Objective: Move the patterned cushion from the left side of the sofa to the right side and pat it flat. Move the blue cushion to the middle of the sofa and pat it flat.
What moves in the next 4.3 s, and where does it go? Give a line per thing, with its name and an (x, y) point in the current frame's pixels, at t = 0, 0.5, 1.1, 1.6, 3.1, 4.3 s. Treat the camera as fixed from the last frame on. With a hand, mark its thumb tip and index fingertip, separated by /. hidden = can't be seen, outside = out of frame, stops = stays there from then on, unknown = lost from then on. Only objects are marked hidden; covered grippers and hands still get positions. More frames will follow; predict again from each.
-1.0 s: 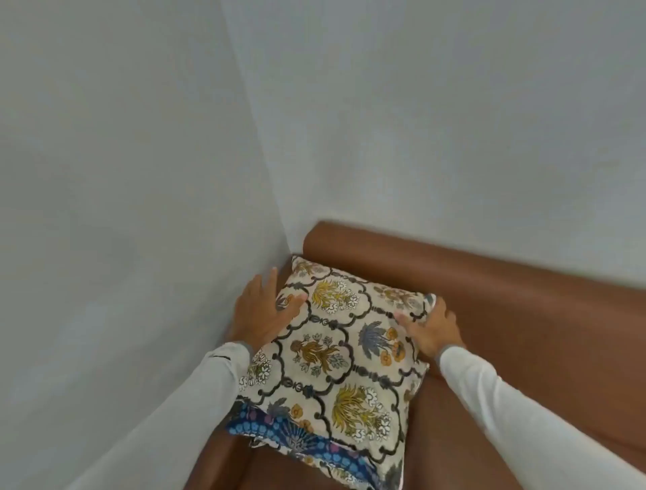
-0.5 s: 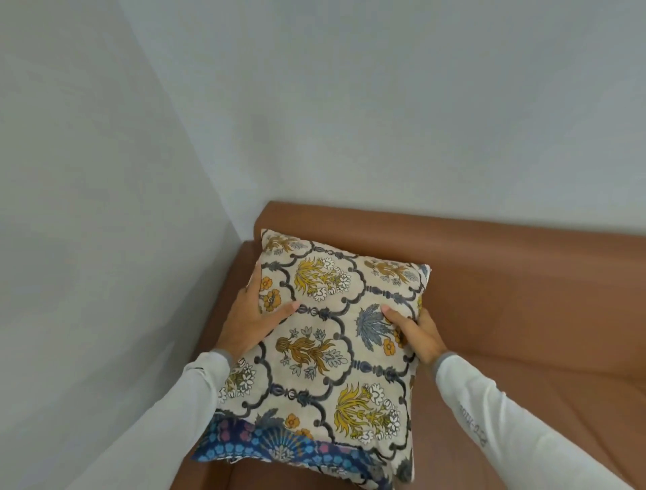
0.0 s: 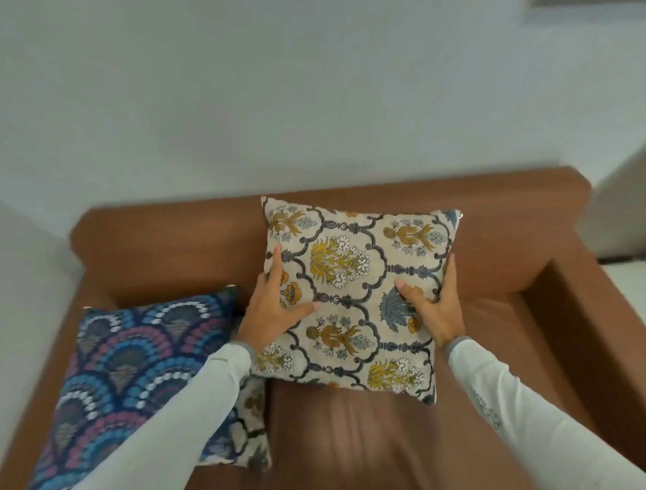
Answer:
cream floral patterned cushion: (353, 298) (525, 314) (526, 305) stops
blue fan-patterned cushion: (136, 374) (136, 374) (136, 374) (136, 374) (352, 319) (287, 329)
cream floral patterned cushion: (247, 424) (247, 424) (247, 424) (247, 424) (247, 424) (200, 391)
left hand: (324, 303)/(279, 240) (535, 307)/(524, 247) (477, 319)/(467, 279) (241, 351)/(211, 318) (326, 345)/(297, 316) (159, 383)/(131, 374)
right hand: (394, 284)/(443, 250) (586, 323)/outside (514, 315)/(552, 289) (290, 334)/(309, 293) (380, 329)/(403, 293) (224, 370)/(247, 326)

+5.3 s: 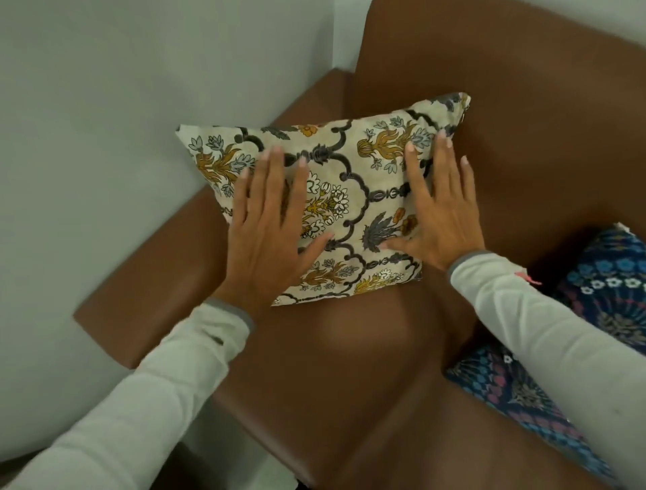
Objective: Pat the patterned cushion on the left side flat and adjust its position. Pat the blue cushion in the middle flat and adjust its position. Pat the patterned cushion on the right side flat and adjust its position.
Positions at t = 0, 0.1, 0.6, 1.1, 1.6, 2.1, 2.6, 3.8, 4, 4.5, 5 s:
blue fan-patterned cushion: (596, 318) (596, 318) (596, 318) (596, 318) outside outside outside stops
cream floral patterned cushion: (333, 207) (331, 209) (315, 211) (263, 194) stops
left hand: (332, 219)/(291, 158) (335, 203)/(300, 138) (322, 215)/(283, 152) (608, 326)/(571, 244) outside/(618, 286) outside/(614, 274) outside outside outside outside outside
right hand: (375, 249)/(412, 143) (382, 246)/(413, 137) (393, 243)/(430, 140) outside outside outside outside outside outside outside outside

